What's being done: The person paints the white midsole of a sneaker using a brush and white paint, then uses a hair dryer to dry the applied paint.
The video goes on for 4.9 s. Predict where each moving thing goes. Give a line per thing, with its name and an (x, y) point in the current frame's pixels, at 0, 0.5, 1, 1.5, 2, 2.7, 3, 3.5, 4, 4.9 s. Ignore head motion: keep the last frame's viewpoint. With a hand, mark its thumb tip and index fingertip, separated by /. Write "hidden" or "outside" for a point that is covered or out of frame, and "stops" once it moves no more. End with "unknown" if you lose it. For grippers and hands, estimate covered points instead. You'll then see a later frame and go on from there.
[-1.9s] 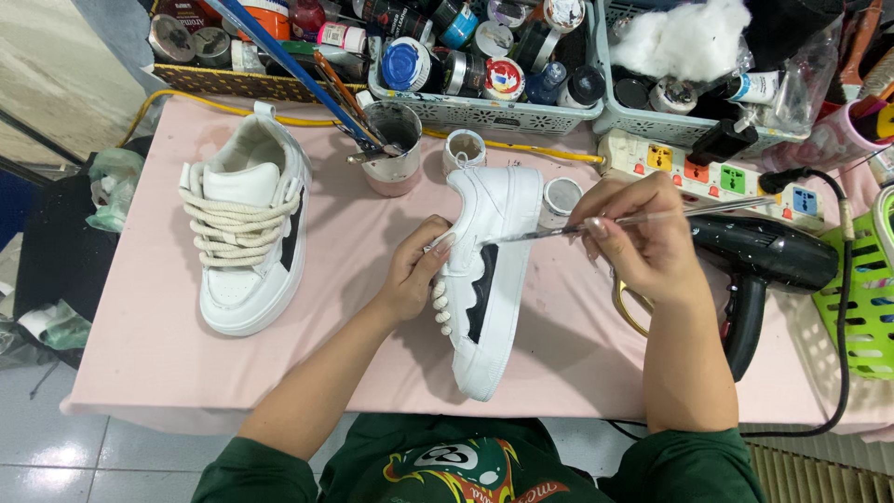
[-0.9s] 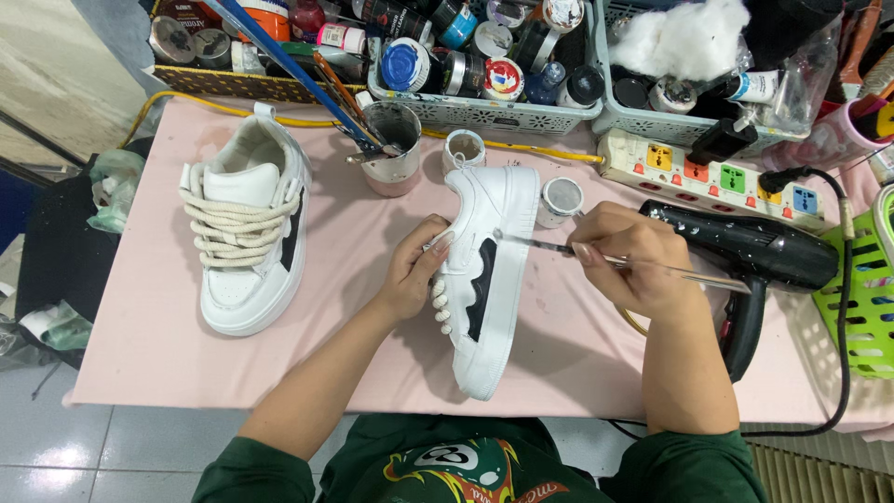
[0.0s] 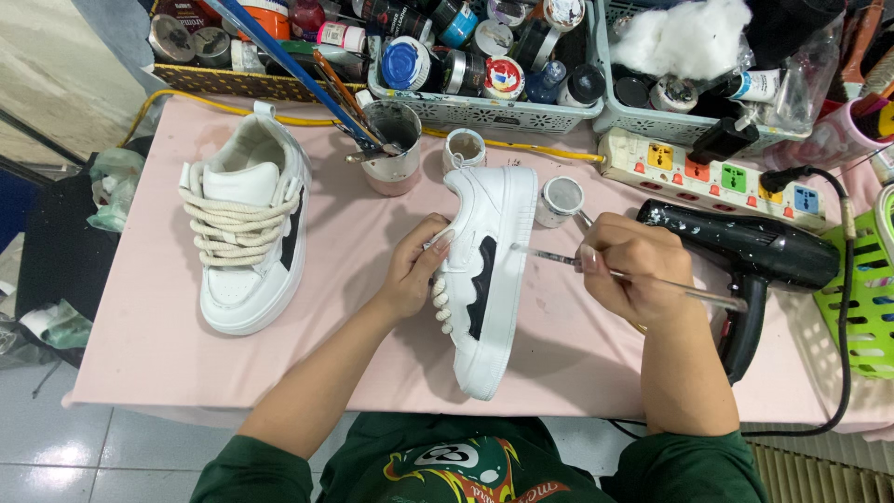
white sneaker with black side panel: (485, 278) (484, 277) (481, 277) (479, 279) (479, 279) (478, 284) (479, 290) (481, 283) (481, 294) (466, 198)
long thin paintbrush: (629, 277) (616, 271) (621, 256) (747, 173) (624, 182) (679, 135) (684, 138) (599, 168) (703, 144) (657, 327)
left hand: (445, 246)/(457, 243) (443, 242)/(455, 240) (442, 238)/(455, 235) (439, 237)/(452, 236) (437, 236)/(454, 234) (442, 240)/(453, 241) (440, 235)/(446, 243) (400, 252)/(436, 255) (407, 256)/(433, 241) (430, 271)/(444, 238)
right hand: (579, 241)/(609, 257) (572, 241)/(603, 257) (578, 233)/(609, 246) (714, 148)/(721, 165) (600, 167)/(623, 177) (662, 115)/(668, 138) (659, 120)/(666, 137) (587, 156)/(597, 166) (724, 98)/(711, 135) (651, 320)/(670, 316)

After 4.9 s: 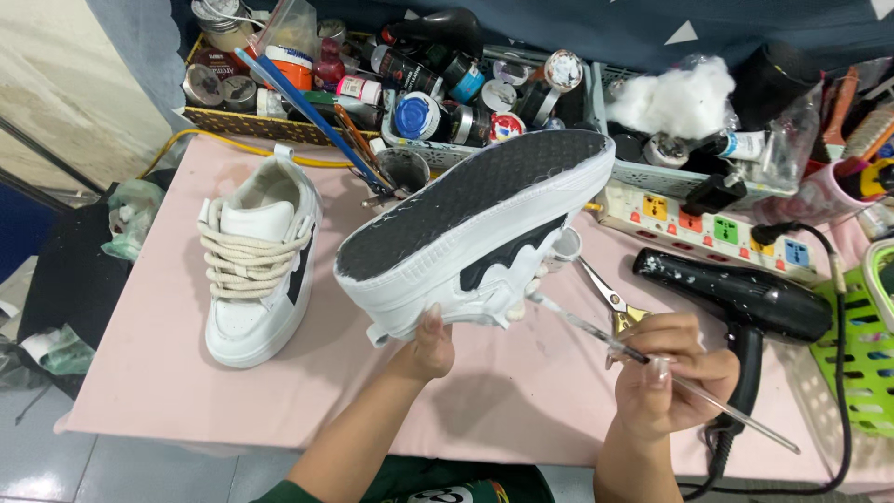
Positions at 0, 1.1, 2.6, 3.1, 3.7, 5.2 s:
long thin paintbrush: (662, 372) (623, 354) (639, 365) (646, 363) (648, 363) (655, 342)
left hand: (439, 305)/(453, 273) (441, 319)/(449, 277) (440, 320)/(454, 291) (441, 316)/(472, 271) (439, 320)/(472, 281) (438, 325)/(466, 285)
right hand: (656, 364)/(674, 360) (601, 334)/(620, 335) (616, 343)/(645, 342) (627, 338)/(652, 344) (624, 336)/(651, 342) (648, 322)/(666, 331)

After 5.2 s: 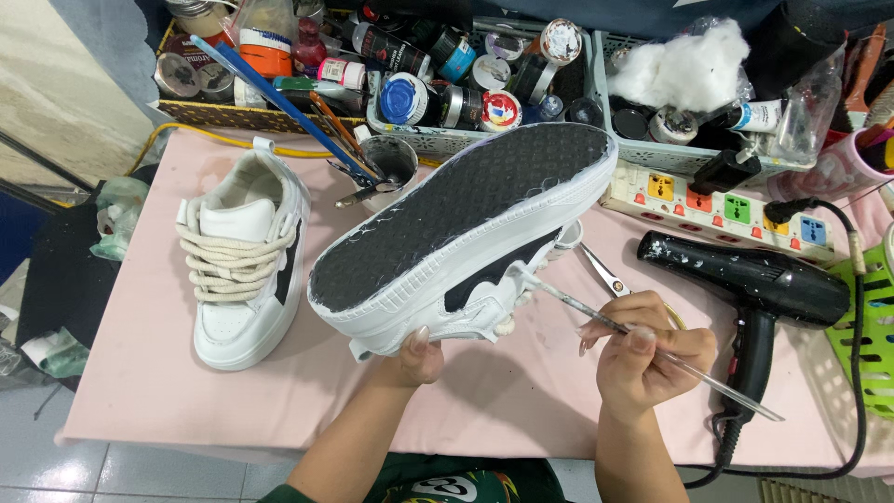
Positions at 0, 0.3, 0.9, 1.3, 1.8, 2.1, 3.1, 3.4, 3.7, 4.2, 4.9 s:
long thin paintbrush: (648, 347) (641, 350) (637, 356) (640, 369) (639, 369) (634, 366) (659, 363) (707, 337) (644, 365) (643, 380) (647, 375)
left hand: (427, 327)/(456, 284) (425, 331)/(462, 287) (437, 326)/(464, 288) (431, 329)/(437, 273) (427, 328)/(423, 276) (426, 325)/(434, 273) (414, 317)/(432, 268) (408, 307)/(426, 261) (438, 315)/(454, 271) (439, 313)/(453, 271) (423, 314)/(451, 262)
right hand: (640, 326)/(660, 334) (636, 329)/(652, 334) (629, 345)/(650, 340) (649, 347)/(653, 356) (637, 351)/(643, 350) (639, 347)/(647, 352) (665, 344)/(678, 348) (750, 337)/(727, 341) (646, 358)/(653, 354) (621, 355)/(633, 353) (647, 364)/(659, 354)

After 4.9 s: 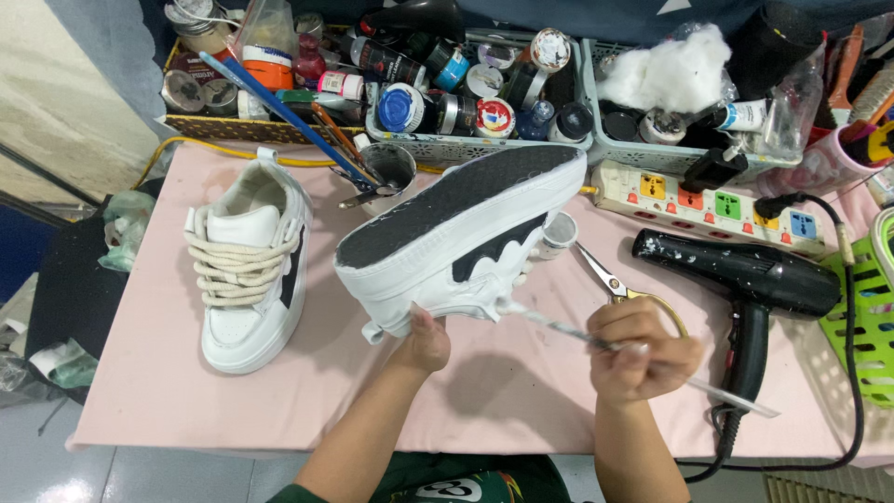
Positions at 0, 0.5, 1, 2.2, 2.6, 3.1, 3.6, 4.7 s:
long thin paintbrush: (637, 359) (583, 366) (733, 306) (667, 348) (633, 350) (632, 350) (631, 348) (652, 346)
left hand: (423, 312)/(449, 262) (425, 314)/(455, 264) (402, 319)/(435, 258) (389, 324)/(418, 257) (386, 319)/(418, 254) (388, 320)/(423, 256) (388, 317)/(420, 256) (389, 316)/(415, 258)
right hand: (636, 348)/(648, 339) (562, 348)/(570, 348) (758, 301)/(744, 309) (680, 339)/(683, 337) (627, 332)/(644, 333) (626, 335)/(634, 334) (617, 331)/(620, 335) (656, 317)/(622, 321)

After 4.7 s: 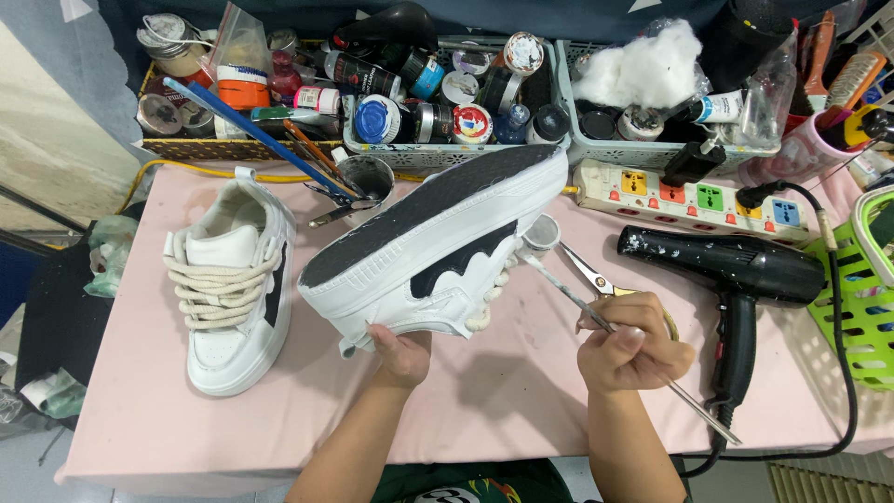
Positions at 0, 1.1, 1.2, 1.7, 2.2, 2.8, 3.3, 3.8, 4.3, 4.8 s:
long thin paintbrush: (630, 348) (639, 297) (647, 287) (645, 272) (703, 277) (581, 246) (697, 293) (630, 309) (624, 329) (619, 351)
left hand: (372, 329)/(398, 268) (378, 326)/(404, 270) (378, 325)/(407, 270) (376, 334)/(408, 270) (370, 331)/(400, 266) (372, 332)/(404, 268) (378, 334)/(415, 271) (383, 330)/(415, 267) (388, 333)/(444, 269) (393, 337)/(430, 276)
right hand: (631, 320)/(601, 324) (674, 285)/(653, 297) (681, 264)/(657, 279) (672, 248)/(648, 265) (696, 251)/(693, 263) (551, 237)/(565, 243) (707, 277)/(693, 288) (655, 301)/(645, 302) (617, 317)/(623, 311) (607, 353)/(601, 341)

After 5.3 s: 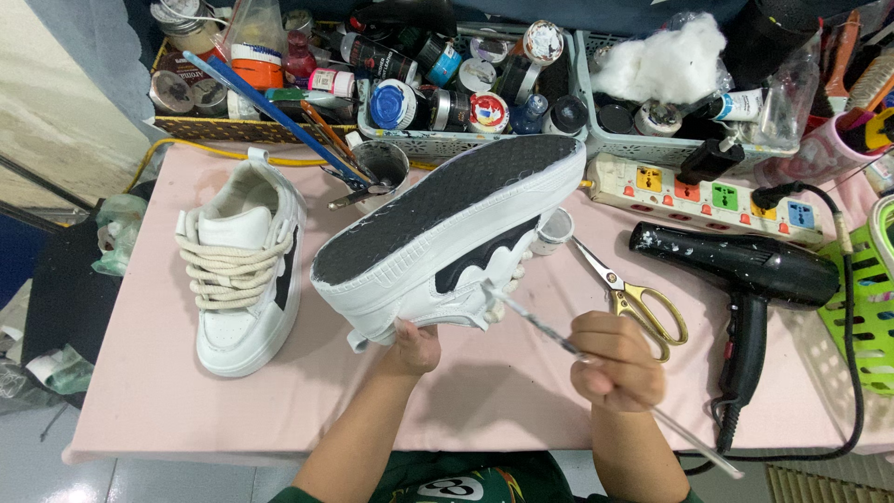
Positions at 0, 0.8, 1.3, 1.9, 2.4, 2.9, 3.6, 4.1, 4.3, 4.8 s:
long thin paintbrush: (612, 379) (618, 373) (608, 377) (634, 387) (637, 382) (639, 367) (737, 296) (620, 242) (611, 234) (668, 228)
left hand: (403, 320)/(438, 269) (399, 323)/(432, 262) (403, 320)/(441, 266) (393, 311)/(424, 259) (391, 302)/(411, 253) (394, 307)/(415, 251) (382, 300)/(402, 241) (392, 303)/(406, 247) (396, 305)/(409, 249) (389, 299)/(402, 246)
right hand: (590, 368)/(597, 353) (597, 369)/(605, 346) (593, 372)/(591, 351) (606, 371)/(599, 356) (611, 366)/(607, 349) (616, 348)/(620, 333) (750, 281)/(731, 287) (587, 227)/(594, 230) (571, 224)/(580, 228) (701, 220)/(684, 235)

